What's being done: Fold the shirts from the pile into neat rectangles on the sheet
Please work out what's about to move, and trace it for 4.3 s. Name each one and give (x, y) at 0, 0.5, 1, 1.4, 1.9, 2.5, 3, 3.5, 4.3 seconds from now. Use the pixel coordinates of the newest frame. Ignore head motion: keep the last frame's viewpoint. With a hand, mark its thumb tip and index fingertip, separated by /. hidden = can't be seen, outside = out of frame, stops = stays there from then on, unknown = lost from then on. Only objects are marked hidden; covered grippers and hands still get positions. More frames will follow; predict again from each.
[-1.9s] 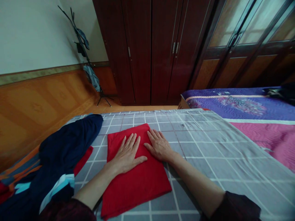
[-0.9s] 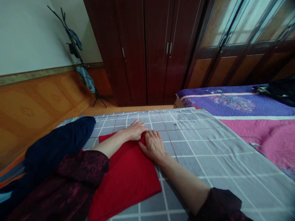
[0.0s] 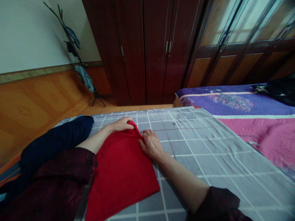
folded red shirt: (123, 170) (122, 169) (120, 171) (125, 169) (204, 153) (214, 150) (176, 145) stops
navy polo shirt with light blue trim: (46, 150) (46, 150) (46, 150) (46, 150) (46, 150) (46, 150) (46, 150) (46, 150) outside
left hand: (132, 127)/(131, 127) (132, 127)/(128, 125) (120, 137)/(116, 136) (125, 136)/(123, 134) (173, 118)/(168, 116) (183, 126)/(182, 118) (169, 150)/(166, 136) (110, 172)/(115, 155) (25, 161)/(31, 159)
right hand: (140, 140)/(141, 140) (140, 140)/(141, 140) (142, 161)/(148, 159) (161, 179)/(162, 180) (227, 163)/(231, 165) (233, 162)/(239, 165) (215, 141)/(221, 132) unknown

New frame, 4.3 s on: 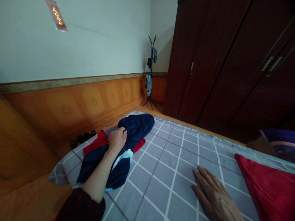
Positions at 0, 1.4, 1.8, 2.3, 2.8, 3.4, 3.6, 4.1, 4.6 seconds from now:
navy polo shirt with light blue trim: (124, 142) (192, 188) (228, 196) (211, 197) (202, 197) (190, 177) (191, 165) (186, 143) (214, 164)
left hand: (125, 130)/(126, 130) (150, 161)/(150, 152) (168, 170)/(168, 161) (163, 157)/(161, 152) (158, 151)/(159, 147) (147, 138)/(147, 138) (154, 148)/(155, 145) (155, 149)/(155, 149) (155, 149)/(154, 148)
right hand: (195, 188)/(192, 172) (240, 182)/(241, 166) (185, 199)/(181, 178) (185, 197)/(181, 176) (183, 196)/(176, 186) (185, 198)/(179, 188) (197, 190)/(191, 185) (198, 190)/(191, 184) (200, 197)/(193, 183)

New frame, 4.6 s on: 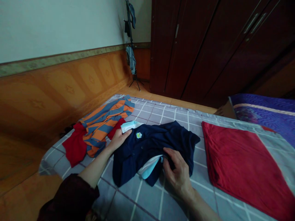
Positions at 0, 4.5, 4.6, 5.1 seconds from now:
navy polo shirt with light blue trim: (157, 146) (158, 144) (159, 144) (160, 136)
left hand: (133, 131)/(133, 130) (142, 103)/(139, 107) unknown
right hand: (166, 161)/(162, 153) (198, 125)/(198, 127) (195, 122)/(194, 124) (190, 118)/(190, 119)

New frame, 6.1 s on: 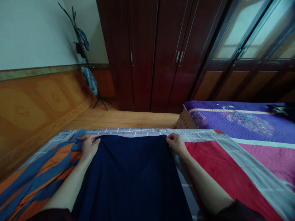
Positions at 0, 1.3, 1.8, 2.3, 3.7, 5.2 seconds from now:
navy polo shirt with light blue trim: (131, 184) (133, 181) (132, 181) (135, 183) (139, 196) (132, 208)
left hand: (100, 138)/(99, 136) (101, 139)/(101, 137) (100, 138)/(101, 136) (101, 140)/(99, 144) unknown
right hand: (168, 139)/(167, 140) (168, 138)/(167, 139) (167, 136)/(167, 136) (166, 138)/(167, 139) (171, 134)/(171, 134) (170, 136)/(171, 135)

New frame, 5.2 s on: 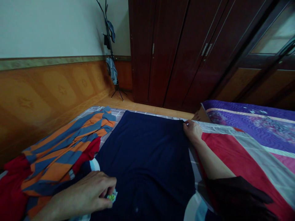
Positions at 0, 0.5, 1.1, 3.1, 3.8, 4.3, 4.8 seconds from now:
navy polo shirt with light blue trim: (145, 166) (143, 168) (136, 173) (137, 169) (134, 175) (134, 178) (134, 189)
left hand: (107, 202)/(110, 199) outside outside unknown
right hand: (184, 124)/(185, 124) (182, 125)/(183, 124) (201, 190)/(199, 193) outside outside outside unknown

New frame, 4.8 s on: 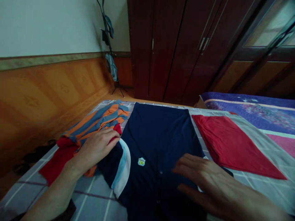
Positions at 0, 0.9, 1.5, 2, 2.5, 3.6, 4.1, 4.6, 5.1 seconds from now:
navy polo shirt with light blue trim: (161, 150) (164, 142) (164, 138) (162, 137) (163, 138) (167, 141) (169, 142) (173, 142) (171, 143)
left hand: (122, 140)/(123, 140) (113, 148)/(113, 149) (112, 149)/(113, 150) (110, 149)/(110, 151) (116, 152)/(114, 144) (108, 158)/(102, 160) (99, 153)/(97, 156) (117, 145)/(115, 144) (135, 178)/(137, 169)

